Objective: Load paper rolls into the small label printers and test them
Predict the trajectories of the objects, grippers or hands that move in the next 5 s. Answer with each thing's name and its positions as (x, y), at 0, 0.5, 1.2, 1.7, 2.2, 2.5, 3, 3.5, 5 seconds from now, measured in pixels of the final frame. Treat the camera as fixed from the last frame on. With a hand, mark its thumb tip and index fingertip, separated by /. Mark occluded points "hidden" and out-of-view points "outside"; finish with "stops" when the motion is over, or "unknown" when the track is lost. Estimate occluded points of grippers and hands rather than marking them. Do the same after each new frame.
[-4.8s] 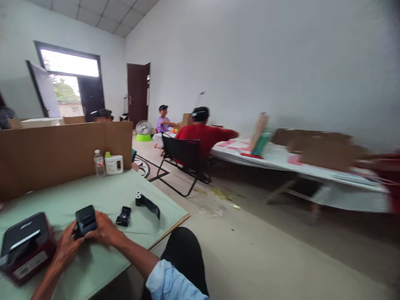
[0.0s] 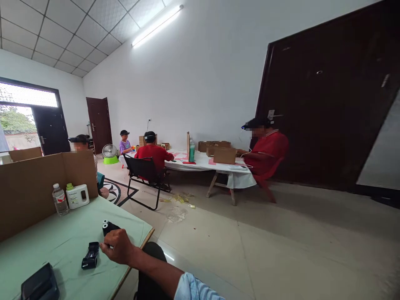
small dark blue label printer: (40, 284) (40, 284) outside outside outside outside outside outside outside
right hand: (99, 246)/(109, 251) (67, 287)/(71, 269) outside/(48, 278) outside/(51, 280) outside/(51, 284) outside/(50, 292) (51, 281)/(48, 288) outside outside/(50, 277)

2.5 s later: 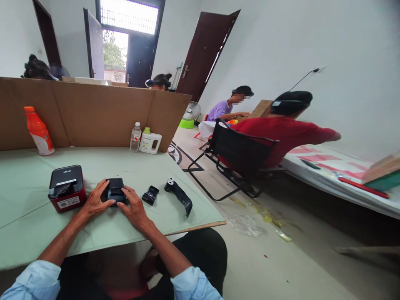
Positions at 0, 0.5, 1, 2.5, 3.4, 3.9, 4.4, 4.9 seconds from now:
left hand: (113, 199)/(110, 181) (113, 191)/(115, 187) (112, 191)/(114, 183) (103, 187)/(104, 188) (106, 188)/(108, 178) (105, 190)/(108, 178) (106, 187)/(111, 176) (109, 180)/(111, 174)
right hand: (119, 203)/(120, 188) (121, 183)/(119, 185) (120, 203)/(118, 194) (113, 202)/(120, 180) (113, 202)/(120, 180) (113, 202)/(121, 180) (118, 194)/(121, 179) (124, 185)/(122, 174)

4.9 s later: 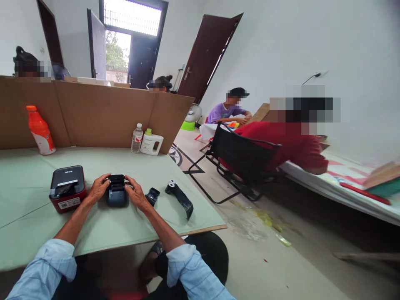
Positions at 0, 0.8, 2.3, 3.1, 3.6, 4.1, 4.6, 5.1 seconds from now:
black paper roll with short tail: (152, 196) (152, 196) (152, 196) (151, 195) (151, 195) (150, 197) (150, 200) (136, 194)
small white paper roll: hidden (116, 184) (162, 179) (152, 180) stops
right hand: (125, 187)/(123, 175) (122, 184)/(119, 183) (166, 174)/(164, 177) (155, 193)/(158, 189) (156, 193)/(156, 189) unknown

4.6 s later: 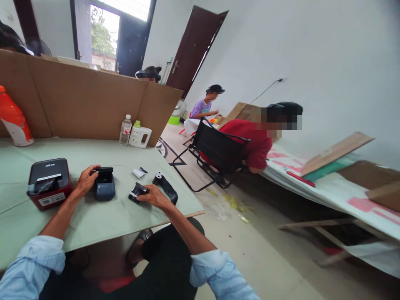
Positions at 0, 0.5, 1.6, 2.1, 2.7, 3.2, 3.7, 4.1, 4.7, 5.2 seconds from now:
black paper roll with short tail: (138, 193) (125, 188) (104, 185) hidden hidden hidden hidden hidden hidden hidden
left hand: (99, 172)/(101, 167) (98, 173)/(101, 167) (98, 173)/(101, 168) (97, 175)/(101, 169) (96, 181)/(102, 172) (102, 178)/(101, 172) (103, 180)/(102, 173) (101, 178)/(101, 171) (101, 203)/(101, 176) (99, 201)/(101, 177)
right hand: (137, 197)/(139, 197) (133, 189)/(124, 189) (111, 187)/(105, 186) (106, 191)/(103, 185) (105, 198)/(102, 187) (108, 189)/(109, 176) (108, 189)/(108, 176) (113, 187)/(113, 174) (105, 199)/(110, 175) (102, 199)/(107, 177)

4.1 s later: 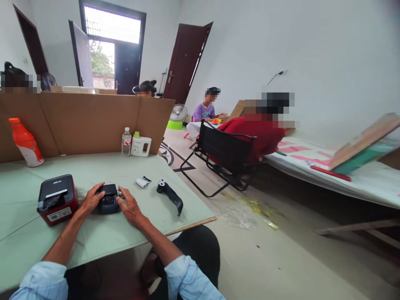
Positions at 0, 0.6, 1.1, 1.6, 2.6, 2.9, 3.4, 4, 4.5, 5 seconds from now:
left hand: (105, 191)/(105, 184) (107, 216)/(105, 189) (105, 214)/(106, 190) (105, 213)/(106, 188) (104, 213)/(106, 187) (104, 212)/(106, 187) (104, 212)/(106, 187) (102, 210)/(106, 184) stops
right hand: (117, 199)/(117, 186) (110, 211)/(114, 187) (107, 211)/(111, 189) (107, 217)/(112, 185) (107, 215)/(110, 186) (108, 215)/(110, 187) (106, 213)/(107, 191) (104, 199)/(105, 191) (106, 195)/(105, 196) (106, 194)/(105, 196)

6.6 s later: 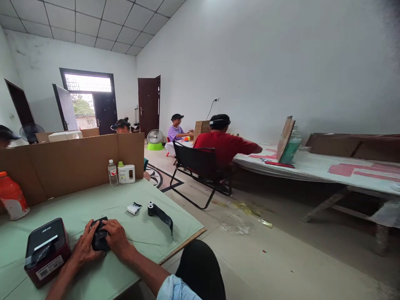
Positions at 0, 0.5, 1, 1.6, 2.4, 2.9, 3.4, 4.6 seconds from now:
small dark blue label printer: (101, 235) (103, 234) (106, 231) (113, 228) (115, 231) (114, 234) (114, 232) (113, 230)
left hand: (98, 249)/(100, 222) (104, 250)/(103, 222) (106, 249)/(104, 220) (115, 245)/(110, 219) (113, 249)/(108, 223) (95, 280)/(95, 261) unknown
right hand: (108, 235)/(99, 232) (109, 234)/(102, 231) (110, 235)/(111, 216) (117, 232)/(119, 214) (117, 235)/(118, 218) (115, 240)/(118, 221) (113, 243)/(118, 219) (111, 245)/(116, 218)

